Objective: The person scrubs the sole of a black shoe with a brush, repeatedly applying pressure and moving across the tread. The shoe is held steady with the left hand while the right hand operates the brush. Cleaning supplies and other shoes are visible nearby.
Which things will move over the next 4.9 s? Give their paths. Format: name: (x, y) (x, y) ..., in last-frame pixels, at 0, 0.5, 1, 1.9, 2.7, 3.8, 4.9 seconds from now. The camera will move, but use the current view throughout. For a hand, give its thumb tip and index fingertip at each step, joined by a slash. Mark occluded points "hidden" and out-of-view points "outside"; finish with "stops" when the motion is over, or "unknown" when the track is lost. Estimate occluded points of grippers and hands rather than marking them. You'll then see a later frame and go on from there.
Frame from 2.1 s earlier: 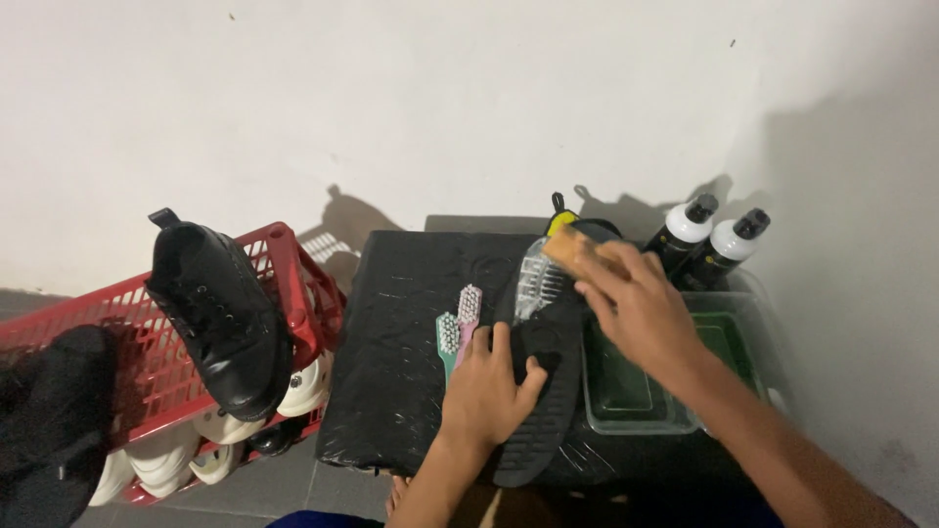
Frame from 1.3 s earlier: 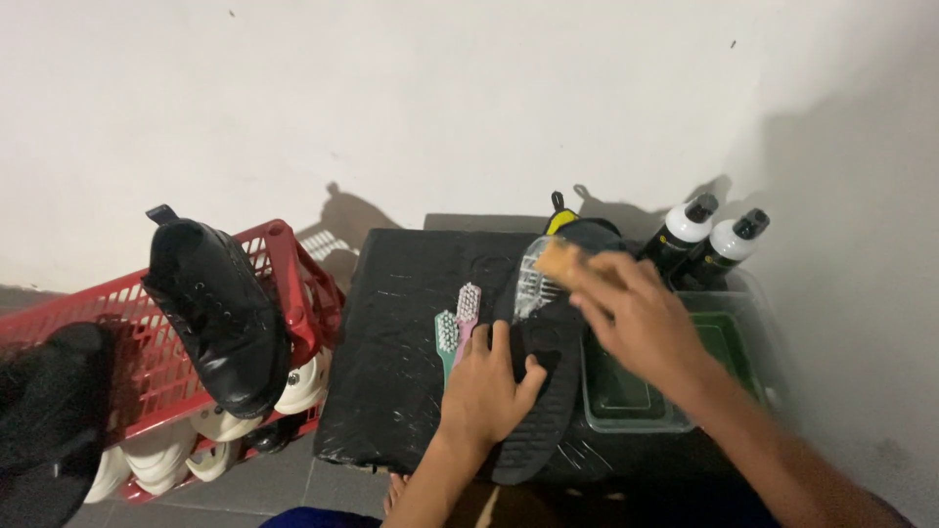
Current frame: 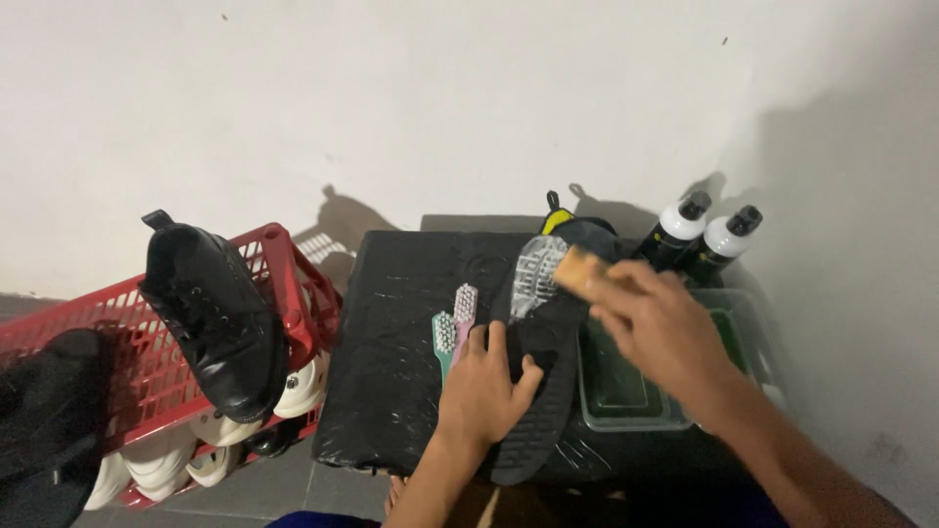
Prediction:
wooden scrub brush: (594, 282) (587, 273) (571, 292) (572, 279) (596, 275) (591, 263) (572, 275)
right hand: (602, 315)/(587, 279) (589, 308)/(581, 269) (578, 328)/(567, 287) (576, 315)/(568, 276) (596, 311)/(584, 254) (589, 297)/(585, 255) (569, 308)/(562, 258)

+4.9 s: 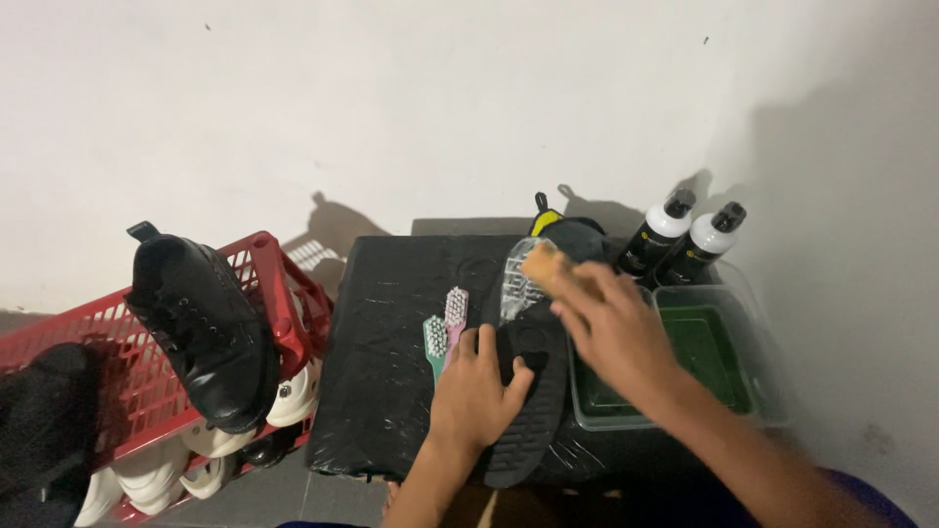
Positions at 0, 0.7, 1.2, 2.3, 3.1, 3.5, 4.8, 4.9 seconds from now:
wooden scrub brush: (559, 279) (561, 265) (547, 294) (565, 308) (565, 316) (571, 303) (559, 300) (564, 290)
right hand: (557, 313)/(548, 263) (559, 298)/(551, 253) (548, 330)/(544, 290) (557, 343)/(566, 303) (551, 347)/(565, 304) (558, 335)/(573, 294) (545, 335)/(558, 284) (552, 322)/(565, 280)

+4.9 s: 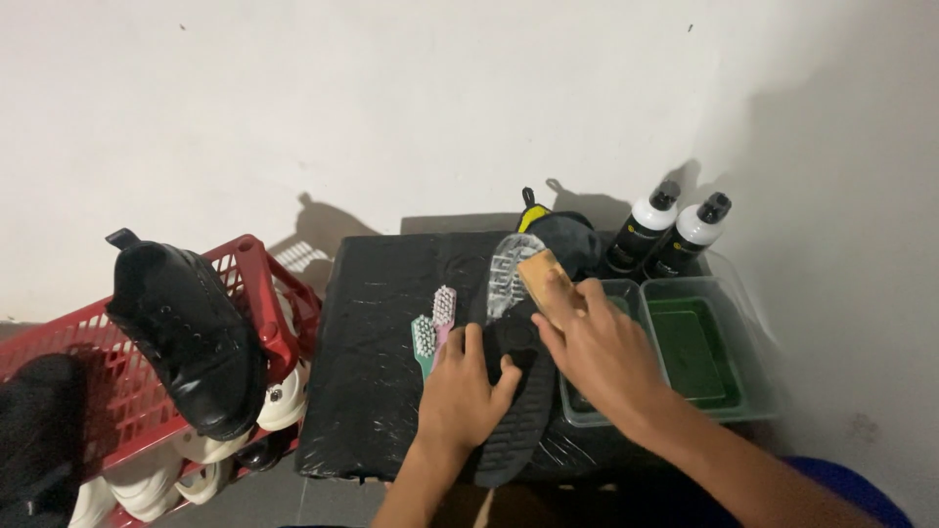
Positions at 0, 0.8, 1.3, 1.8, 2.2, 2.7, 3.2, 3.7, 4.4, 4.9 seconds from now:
wooden scrub brush: (550, 289) (675, 303) (689, 318) (686, 323) (685, 306) (566, 287) (562, 276) (546, 294) (547, 310) (549, 288)
right hand: (539, 322)/(550, 278) (655, 323)/(681, 275) (670, 332)/(689, 318) (671, 333)/(701, 350) (684, 334)/(695, 255) (575, 318)/(558, 290) (556, 308)/(548, 278) (534, 324)/(536, 286) (531, 349)/(533, 301) (537, 322)/(537, 283)

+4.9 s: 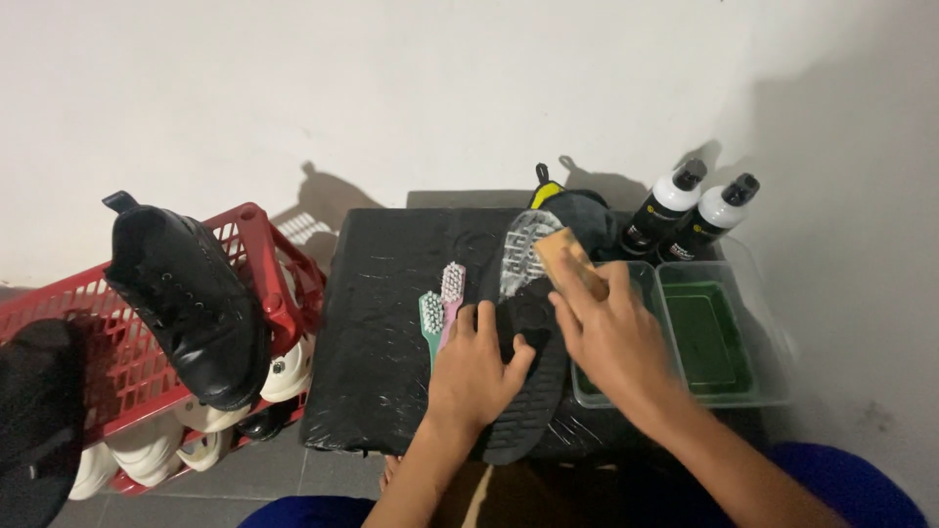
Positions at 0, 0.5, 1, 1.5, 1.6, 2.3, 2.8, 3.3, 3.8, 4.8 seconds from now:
wooden scrub brush: (569, 267) (555, 278) (562, 259) (556, 276) (551, 277) (571, 237) (560, 255) (572, 233) (538, 248) (564, 223)
left hand: (519, 339)/(491, 315) (518, 340)/(492, 319) (519, 340)/(491, 317) (519, 342)/(495, 329) stops
right hand: (556, 302)/(557, 261) (542, 317)/(535, 276) (555, 297)/(550, 267) (555, 319)/(534, 269) (554, 315)/(530, 271) (574, 271)/(559, 230) (560, 291)/(543, 250) (572, 268)/(562, 223) (548, 282)/(527, 252) (578, 260)/(555, 223)

